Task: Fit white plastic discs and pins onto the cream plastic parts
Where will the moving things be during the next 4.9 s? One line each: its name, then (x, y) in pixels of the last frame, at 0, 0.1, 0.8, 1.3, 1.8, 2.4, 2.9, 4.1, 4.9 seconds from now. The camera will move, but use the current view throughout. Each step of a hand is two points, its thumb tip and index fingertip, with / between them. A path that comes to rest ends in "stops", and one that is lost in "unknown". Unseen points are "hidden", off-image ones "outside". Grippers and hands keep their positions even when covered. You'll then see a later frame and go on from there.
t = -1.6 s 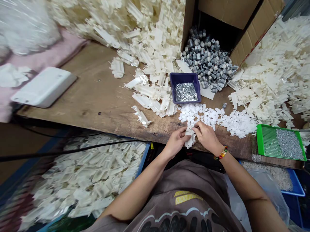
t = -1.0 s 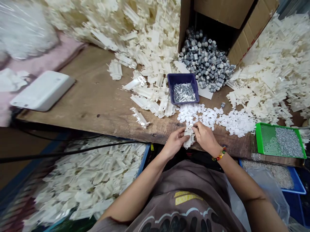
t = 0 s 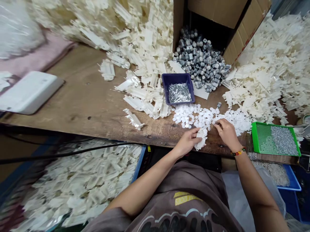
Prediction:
cream plastic housing: (201, 138) (201, 137) (200, 135) (200, 135) (199, 135) (197, 129) (197, 123) (199, 125) (193, 127)
cream plastic cover: hidden hidden hidden hidden hidden hidden hidden (208, 114) (193, 122)
small grey metal motor: (219, 104) (219, 104) (219, 104) (219, 104) (219, 104) (219, 104) (207, 115) hidden hidden
left hand: (206, 140)/(206, 130) (206, 138)/(206, 128) (204, 136)/(204, 125) (205, 136)/(205, 125) (204, 135)/(204, 124) (200, 130)/(199, 121) (203, 125)/(200, 117) (203, 128)/(203, 118) (198, 128)/(196, 116)
right hand: (215, 125)/(214, 126) (213, 125)/(214, 127) (210, 125)/(206, 122) (204, 129)/(202, 133) (203, 130)/(199, 132) (206, 114)/(204, 118) (205, 114)/(202, 111) (218, 109)/(212, 108) (200, 133)/(196, 128)

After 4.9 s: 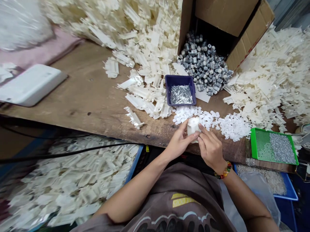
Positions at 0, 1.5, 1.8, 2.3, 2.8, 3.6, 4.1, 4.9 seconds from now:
cream plastic housing: (193, 130) (188, 137) (182, 140) (152, 150) hidden hidden hidden hidden
cream plastic housing: (134, 117) (134, 117) (134, 117) (134, 117) (137, 118) (179, 135) (186, 136) (186, 139)
cream plastic cover: (193, 125) (189, 133) (181, 139) (151, 148) hidden hidden hidden hidden
left hand: (198, 131)/(196, 119) (192, 140)/(193, 129) (183, 132)/(187, 134) (151, 149)/(159, 145) (107, 175)/(110, 165) (182, 132)/(184, 129) (189, 133)/(190, 130) (190, 136)/(192, 130)
right hand: (200, 136)/(196, 131) (193, 138)/(193, 138) (181, 146)/(184, 135) (156, 131)/(158, 125) (134, 120)/(138, 118) (183, 94)/(181, 96) (185, 109)/(187, 113) (190, 128)/(190, 132)

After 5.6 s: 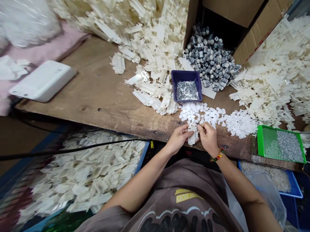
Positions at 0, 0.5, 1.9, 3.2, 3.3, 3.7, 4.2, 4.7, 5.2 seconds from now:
cream plastic housing: (193, 135) (193, 135) (193, 134) (194, 136) (193, 136) (198, 131) (197, 130) (200, 126) (199, 119)
left hand: (197, 133)/(198, 128) (198, 133)/(198, 129) (198, 136)/(198, 126) (197, 137)/(199, 128) (197, 137)/(198, 128) (202, 133)/(202, 124) (202, 131)/(202, 120) (204, 128)/(205, 120) (205, 121)/(199, 112)
right hand: (199, 126)/(199, 131) (199, 127)/(199, 132) (200, 125)/(201, 129) (197, 129)/(197, 134) (197, 128)/(197, 133) (210, 107)/(209, 110) (198, 127)/(196, 128) (208, 87)/(204, 86) (200, 116)/(205, 118)

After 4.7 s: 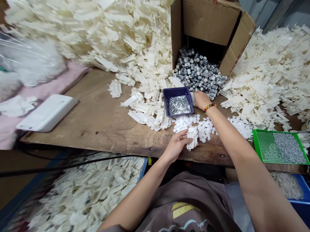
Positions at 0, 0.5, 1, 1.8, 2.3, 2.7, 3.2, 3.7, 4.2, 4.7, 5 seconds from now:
cream plastic housing: (192, 137) (191, 131) (200, 139) (195, 137) (192, 138) (191, 142) (193, 145) (186, 142) (182, 144) (175, 163) (107, 183)
cream plastic cover: hidden hidden hidden (194, 132) (192, 135) (190, 138) (193, 142) (186, 140) (182, 140) (175, 161) (107, 183)
left hand: (195, 139)/(196, 131) (196, 132)/(190, 123) (201, 140)/(201, 132) (197, 138)/(194, 123) (193, 138)/(194, 124) (195, 143)/(194, 129) (197, 150)/(197, 134) (189, 152)/(190, 131) (184, 152)/(186, 136) (175, 167)/(181, 150) (117, 186)/(120, 176)
right hand: (198, 98)/(195, 97) (191, 128)/(196, 129) (222, 101)/(223, 103) (203, 147)/(195, 146) (199, 150)/(193, 149) (199, 143)/(195, 139) (193, 141)/(201, 145) (184, 141)/(190, 142) (182, 146)/(184, 147) (180, 136)/(181, 136) (157, 123)/(153, 124)

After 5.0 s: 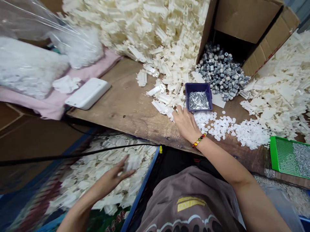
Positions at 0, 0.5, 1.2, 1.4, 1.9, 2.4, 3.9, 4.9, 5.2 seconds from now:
cream plastic housing: hidden (178, 131) (198, 137) (197, 138) stops
left hand: (139, 168)/(141, 160) (182, 126)/(185, 122) (202, 135)/(202, 133) (201, 136)/(202, 133) (200, 137)/(203, 134) stops
right hand: (179, 117)/(174, 117) (191, 114)/(189, 116) (197, 102)/(197, 106) (200, 122)/(202, 124) (201, 127)/(200, 129) (204, 130)/(204, 131) (203, 135)/(202, 136) (202, 138)/(202, 138) (203, 135)/(203, 139)

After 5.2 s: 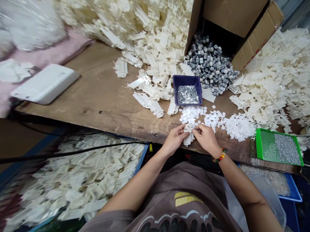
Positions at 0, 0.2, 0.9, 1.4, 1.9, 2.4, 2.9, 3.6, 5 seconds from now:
cream plastic housing: (188, 135) (188, 134) (193, 142) (193, 142) (193, 142) (193, 142) (194, 142) (209, 140) (203, 125)
left hand: (193, 133)/(194, 126) (192, 133)/(191, 127) (198, 140)/(196, 136) (197, 141)/(197, 133) (198, 141)/(197, 133) (197, 141)/(197, 133) (199, 141)/(198, 133) (212, 142)/(213, 130) (208, 128)/(204, 116)
right hand: (194, 130)/(194, 134) (201, 126)/(199, 129) (203, 137)/(202, 139) (200, 138)/(197, 141) (199, 128)/(197, 129) (198, 133)/(198, 136) (205, 134)/(203, 135) (214, 132)/(214, 133) (207, 127)/(206, 128)

